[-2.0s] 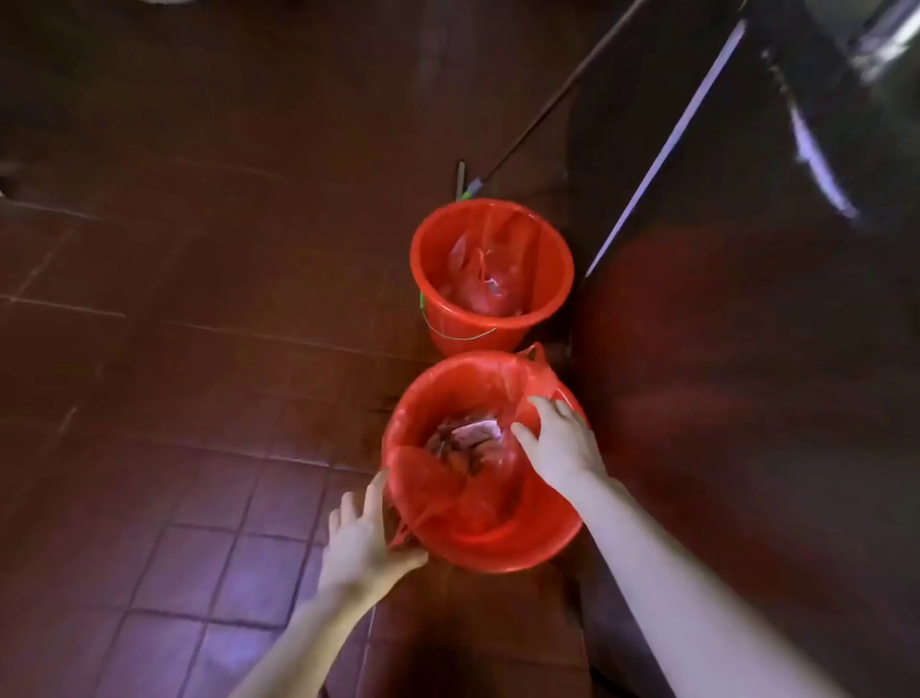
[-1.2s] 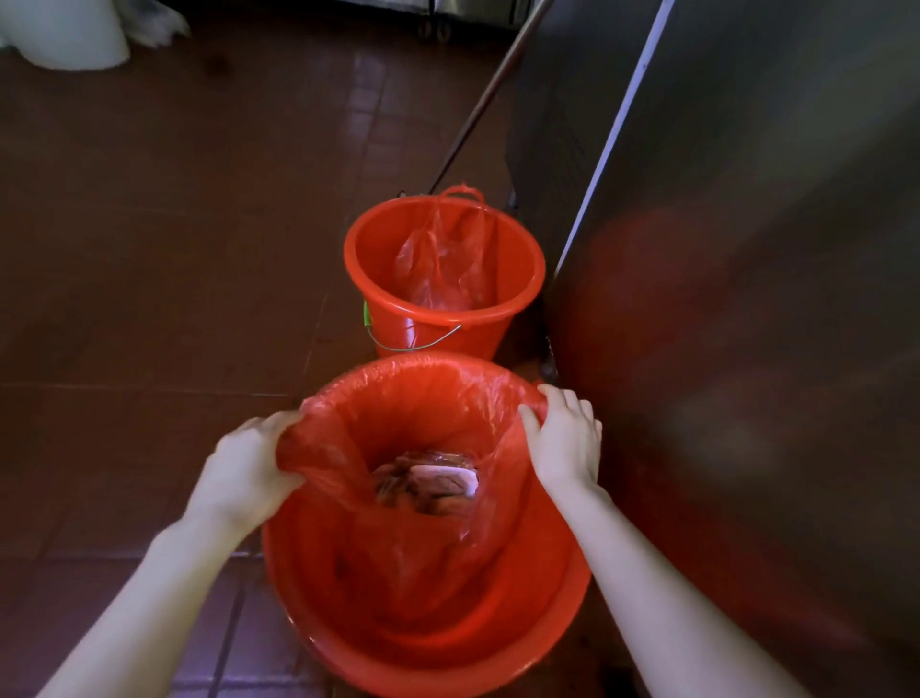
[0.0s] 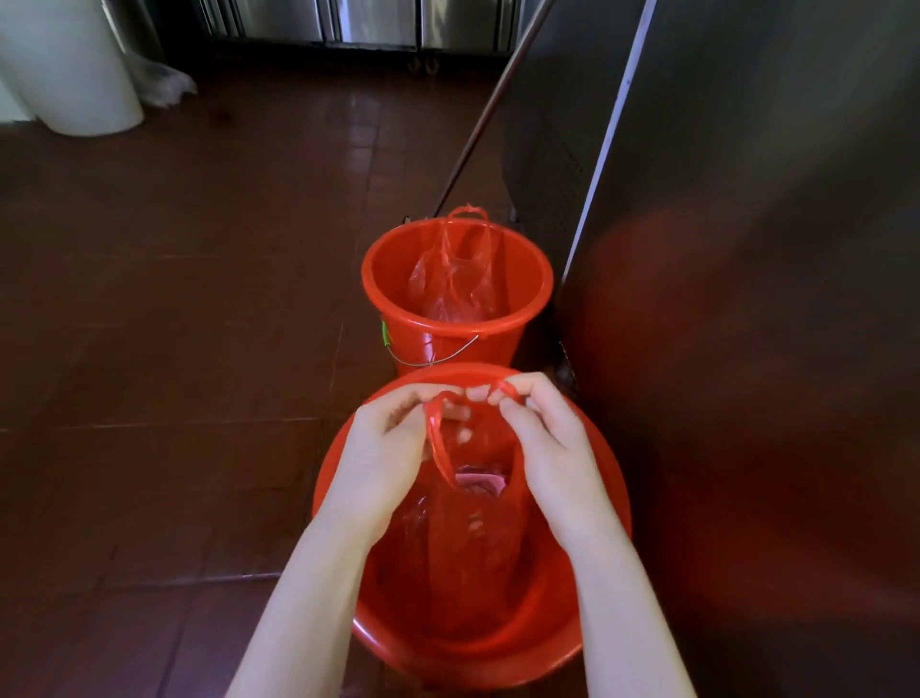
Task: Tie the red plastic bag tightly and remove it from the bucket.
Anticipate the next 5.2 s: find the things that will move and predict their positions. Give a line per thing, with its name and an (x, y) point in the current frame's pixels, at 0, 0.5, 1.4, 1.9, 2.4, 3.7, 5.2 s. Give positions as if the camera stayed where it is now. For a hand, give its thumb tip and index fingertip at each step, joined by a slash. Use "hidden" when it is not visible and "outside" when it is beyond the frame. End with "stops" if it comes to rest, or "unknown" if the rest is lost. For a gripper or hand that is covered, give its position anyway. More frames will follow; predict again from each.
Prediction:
red plastic bag: (463, 533) (462, 533) (474, 535) (472, 539) (472, 531) (471, 540) (458, 564)
left hand: (436, 403)/(464, 396) (457, 403)/(480, 396) (468, 428)/(467, 451) (491, 482)/(467, 482) (447, 445)/(469, 435) (448, 424)/(438, 426) (432, 494)/(444, 482)
right hand: (497, 402)/(482, 409) (465, 424)/(473, 421) (471, 415)/(468, 423) (494, 407)/(482, 417) (502, 410)/(488, 404) (469, 466)/(444, 474) (474, 488)/(477, 471)

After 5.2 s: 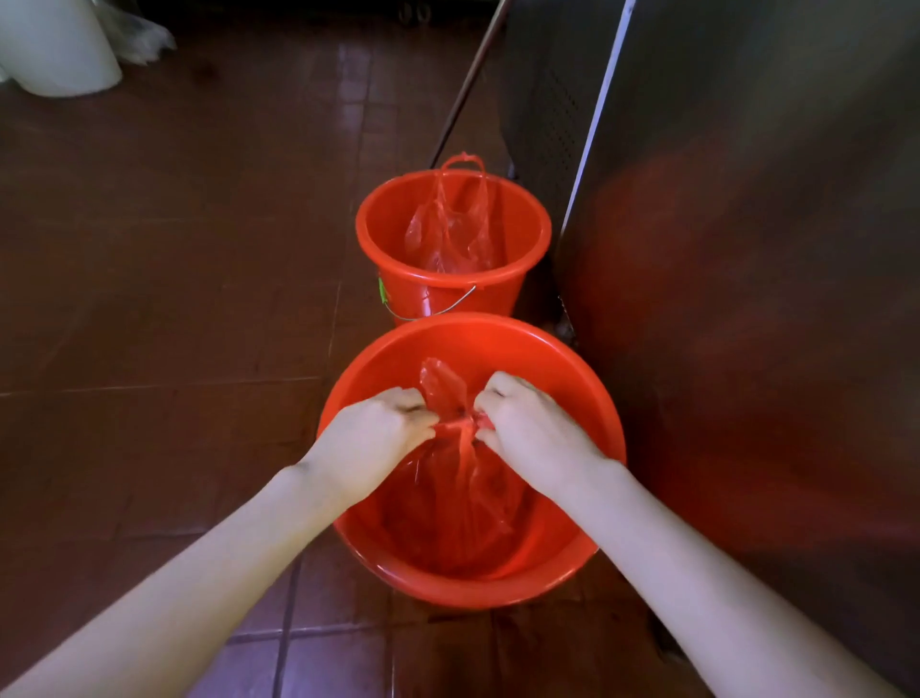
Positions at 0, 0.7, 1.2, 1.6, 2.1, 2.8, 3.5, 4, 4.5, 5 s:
red plastic bucket: (471, 461) (471, 461) (465, 453) (367, 442) (221, 350) (215, 322) (218, 330) stops
red plastic bucket: (453, 240) (453, 240) (453, 240) (453, 240) (443, 236) (466, 301) (475, 411) (503, 492) stops
red plastic bag: (457, 489) (463, 482) (254, 346) stops
red plastic bag: (451, 230) (451, 230) (451, 230) (451, 230) (451, 230) (451, 230) (451, 230) (503, 504) (496, 512) (478, 521)
left hand: (432, 433)/(444, 422) (321, 429)/(326, 427) (420, 607)/(441, 552) (348, 609)/(348, 580) (275, 451)/(273, 431) (275, 379)/(264, 361) (369, 447)/(338, 404) (396, 458)/(391, 406) (464, 455)/(443, 422) (473, 409)/(489, 412)
right hand: (473, 427)/(476, 411) (553, 432)/(561, 435) (598, 490)/(606, 448) (511, 455)/(510, 413) (447, 295)/(451, 261) (446, 364)/(444, 348) (532, 483)/(546, 487) (586, 425)/(608, 423) (523, 404)/(506, 406) (493, 414)/(489, 407)

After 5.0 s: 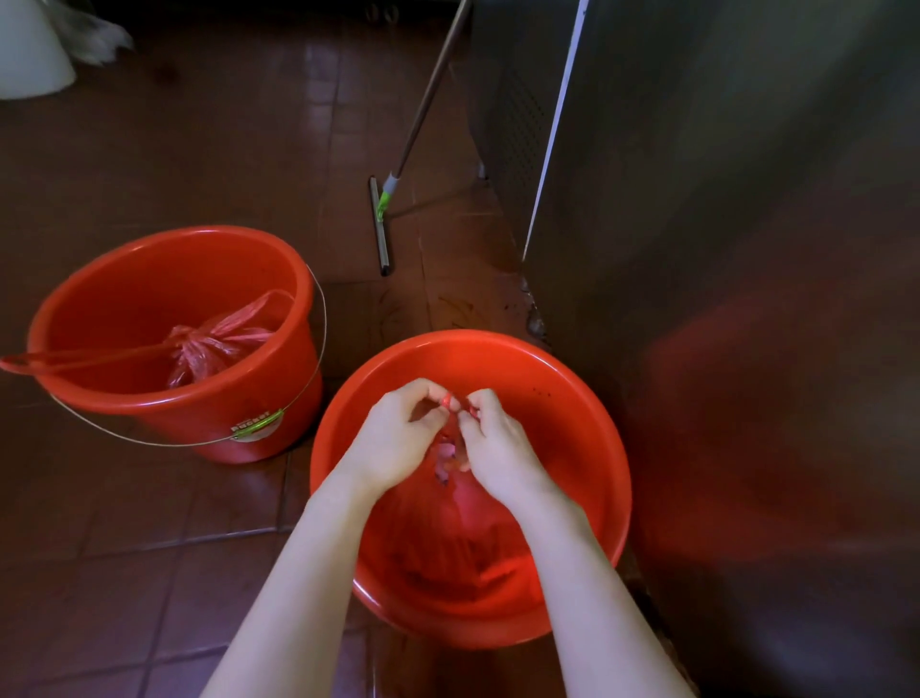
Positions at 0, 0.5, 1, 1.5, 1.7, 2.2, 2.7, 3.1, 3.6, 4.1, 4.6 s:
red plastic bag: (457, 518) (457, 520) (459, 519) (459, 525) (461, 523) (456, 520) (464, 501) (467, 476) (465, 472) (468, 510) (451, 517)
left hand: (439, 406)/(455, 408) (445, 422)/(443, 408) (445, 413)/(446, 447) (447, 466)/(444, 451) (441, 448)/(439, 435) (441, 423)/(430, 427) (376, 416)/(370, 418) (417, 363)/(420, 367) (400, 325)/(399, 315) (397, 424)/(400, 425) (363, 601)/(367, 556)
right hand: (460, 411)/(457, 404) (457, 422)/(435, 416) (444, 421)/(439, 420) (461, 457)/(455, 461) (461, 465)/(456, 486) (440, 445)/(445, 432) (519, 437)/(517, 440) (516, 368)/(516, 372) (517, 286)/(535, 342) (506, 406)/(537, 433) (466, 531)/(441, 476)

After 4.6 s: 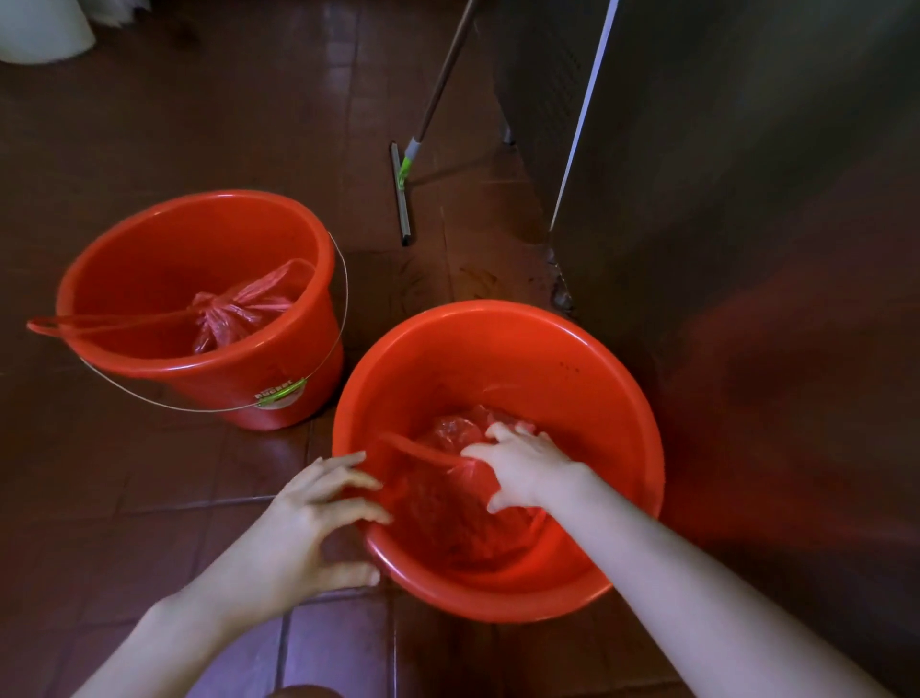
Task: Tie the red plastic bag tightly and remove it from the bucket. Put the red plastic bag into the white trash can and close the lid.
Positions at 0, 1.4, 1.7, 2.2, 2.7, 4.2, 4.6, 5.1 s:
red plastic bucket: (203, 304) (195, 308) (189, 403) (207, 425) (207, 425) hidden hidden hidden
red plastic bag: (237, 319) (237, 319) (237, 319) (256, 462) outside hidden outside outside
red plastic bag: (471, 489) (471, 358) (474, 373) (477, 369) outside hidden outside outside
left hand: (388, 570)/(391, 526) (230, 373)/(242, 342) (270, 517)/(279, 482) (225, 443)/(234, 413) outside unknown
right hand: (489, 504)/(465, 448) (503, 318)/(500, 307) (497, 326)/(494, 315) (512, 327)/(507, 314) outside unknown

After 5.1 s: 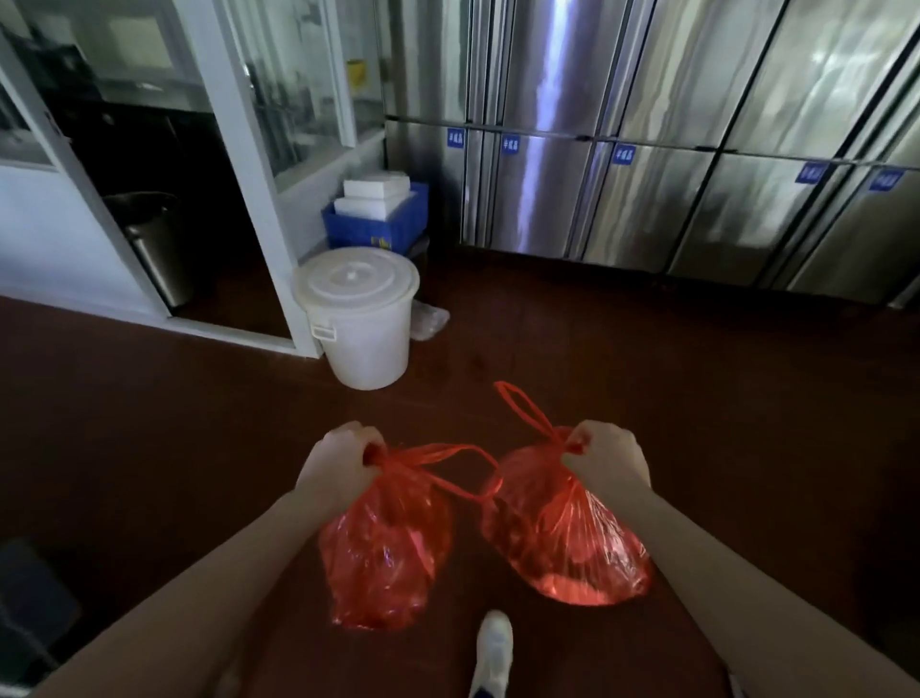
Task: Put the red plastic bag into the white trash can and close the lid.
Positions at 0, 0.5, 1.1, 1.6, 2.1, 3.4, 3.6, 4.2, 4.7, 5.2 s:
red plastic bag: (384, 543) (430, 351) (441, 300) (445, 331) (446, 347) hidden hidden hidden (431, 363) (431, 363)
red plastic bag: (561, 525) (536, 314) (499, 271) (481, 321) (481, 336) (457, 344) stops
round white trash can lid: (355, 278) (355, 278) (355, 278) (355, 278) (355, 278) (355, 278) (355, 278) (344, 314) (345, 379) (346, 442)
left hand: (375, 468)/(386, 460) (422, 300)/(428, 295) (438, 267)/(443, 266) (439, 313)/(445, 311) (439, 328)/(444, 326) (350, 286)/(342, 281) (347, 288)/(341, 285) (348, 324)/(340, 321) (373, 394)/(359, 393) (356, 448)/(339, 449)
right hand: (567, 461)/(563, 450) (535, 290)/(533, 285) (504, 258)/(505, 257) (487, 311)/(488, 311) (486, 328)/(486, 329) (351, 276)/(346, 271) (350, 279)/(347, 274) (341, 300)/(335, 301) (336, 363)/(330, 371) (338, 430)/(335, 436)

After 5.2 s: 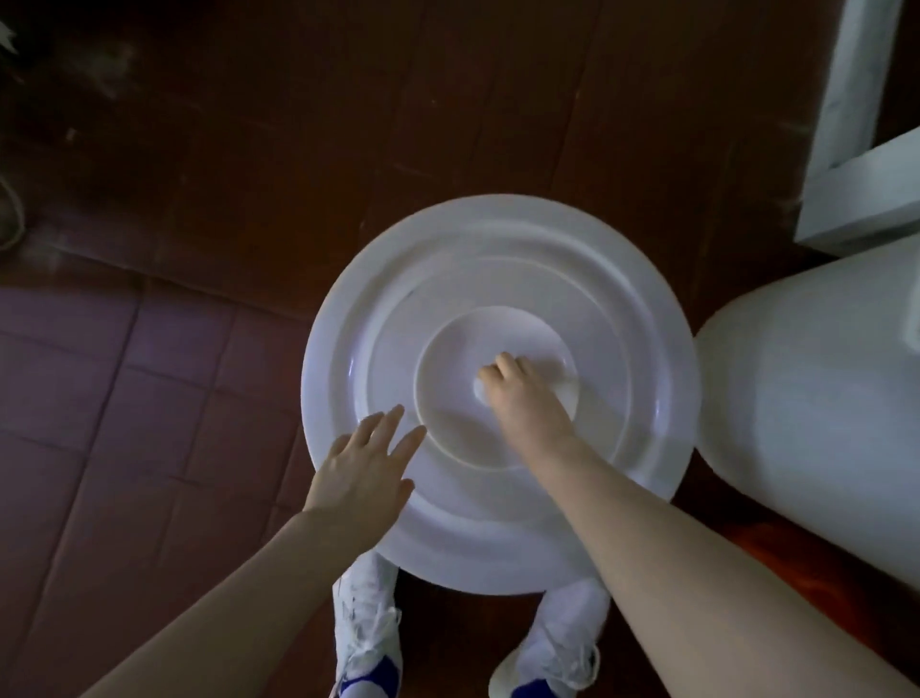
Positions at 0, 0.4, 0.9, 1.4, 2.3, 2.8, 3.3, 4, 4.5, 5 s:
red plastic bag: (798, 576) (798, 576) (798, 576) (798, 576) outside outside hidden hidden outside outside
left hand: (417, 469)/(424, 408) (437, 467)/(447, 424) outside outside unknown
right hand: (502, 386)/(488, 376) (502, 424)/(494, 392) outside outside outside outside unknown

